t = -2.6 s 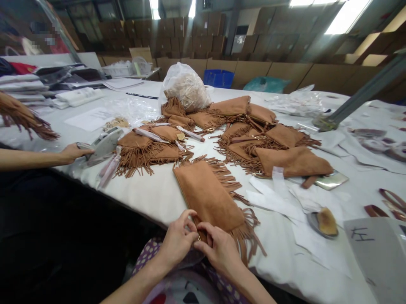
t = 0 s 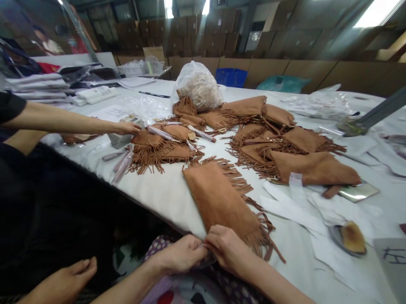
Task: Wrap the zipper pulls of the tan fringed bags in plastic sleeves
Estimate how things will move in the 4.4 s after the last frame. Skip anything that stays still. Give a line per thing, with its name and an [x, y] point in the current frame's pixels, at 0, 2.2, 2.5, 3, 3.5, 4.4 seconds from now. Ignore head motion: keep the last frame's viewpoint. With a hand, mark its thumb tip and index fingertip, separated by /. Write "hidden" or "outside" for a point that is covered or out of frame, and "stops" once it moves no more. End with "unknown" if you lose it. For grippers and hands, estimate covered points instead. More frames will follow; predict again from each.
translucent plastic sleeve: hidden [212, 257] [201, 259] [203, 258] stops
left hand: [209, 250]/[200, 260] [214, 259]/[211, 269] [205, 257]/[207, 267] unknown
right hand: [208, 243]/[210, 252] outside [214, 256]/[213, 271] unknown

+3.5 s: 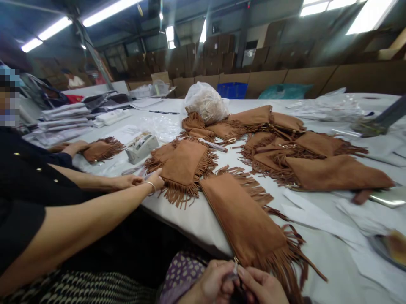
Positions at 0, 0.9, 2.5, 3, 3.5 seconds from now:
tan fringed bag: [242, 220] [239, 217] hidden [183, 171] [183, 171]
tan fringed bag: [336, 173] [336, 173] [336, 173] [327, 168] [316, 161]
translucent plastic sleeve: [233, 274] [234, 275] hidden [192, 163] [192, 163]
left hand: [233, 256]/[236, 281] [233, 264]/[231, 288] unknown
right hand: [235, 264]/[240, 287] [241, 270]/[241, 251] unknown

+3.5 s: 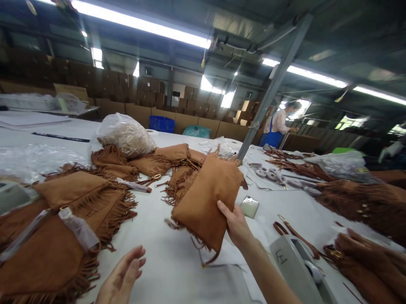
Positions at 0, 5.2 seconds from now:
tan fringed bag: [208, 201] [154, 267]
left hand: [136, 258]/[140, 249] [192, 294]/[182, 301]
right hand: [218, 199]/[214, 196] outside

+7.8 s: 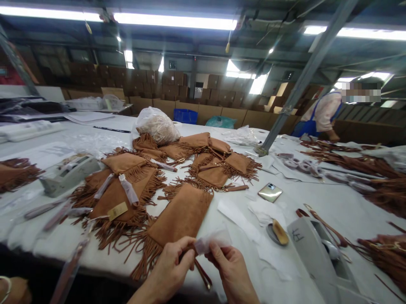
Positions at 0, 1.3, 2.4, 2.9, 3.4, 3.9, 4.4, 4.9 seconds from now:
tan fringed bag: [182, 216] [176, 213] [177, 217] [176, 220] stops
translucent plastic sleeve: [213, 241] [179, 294] outside outside outside outside [153, 293] [151, 294]
left hand: [195, 248]/[200, 248] [170, 269]/[173, 259] [155, 286]/[152, 297] [162, 260]/[157, 270] [154, 281]/outside [153, 288]/[155, 300] [149, 294]/[157, 283] [149, 288]/[153, 290]
right hand: [210, 242]/[204, 248] [176, 279]/[174, 271] [168, 258]/[168, 266] [166, 269]/[163, 289] [162, 270]/[161, 288] [154, 280]/[155, 293] [156, 273]/[154, 288] [157, 265]/[154, 294]

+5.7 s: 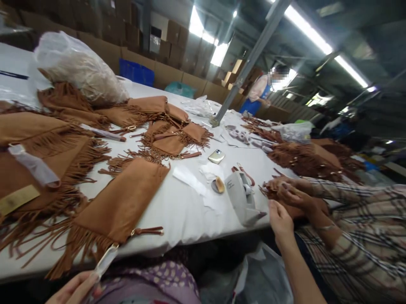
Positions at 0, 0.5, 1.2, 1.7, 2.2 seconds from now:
right hand: [269, 201]/[266, 201] [266, 210]/[264, 211] [137, 266]/[136, 274] [102, 263]/[111, 277] [110, 253]/[114, 259]

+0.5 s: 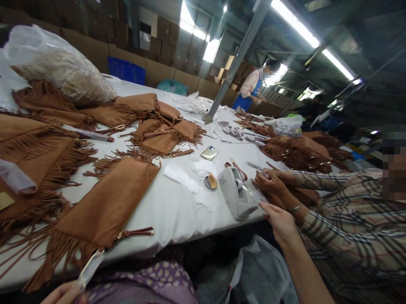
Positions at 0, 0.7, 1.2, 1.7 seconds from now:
right hand: [258, 203]/[257, 204] [122, 268]/[123, 276] [86, 268]/[98, 281] [95, 256]/[101, 262]

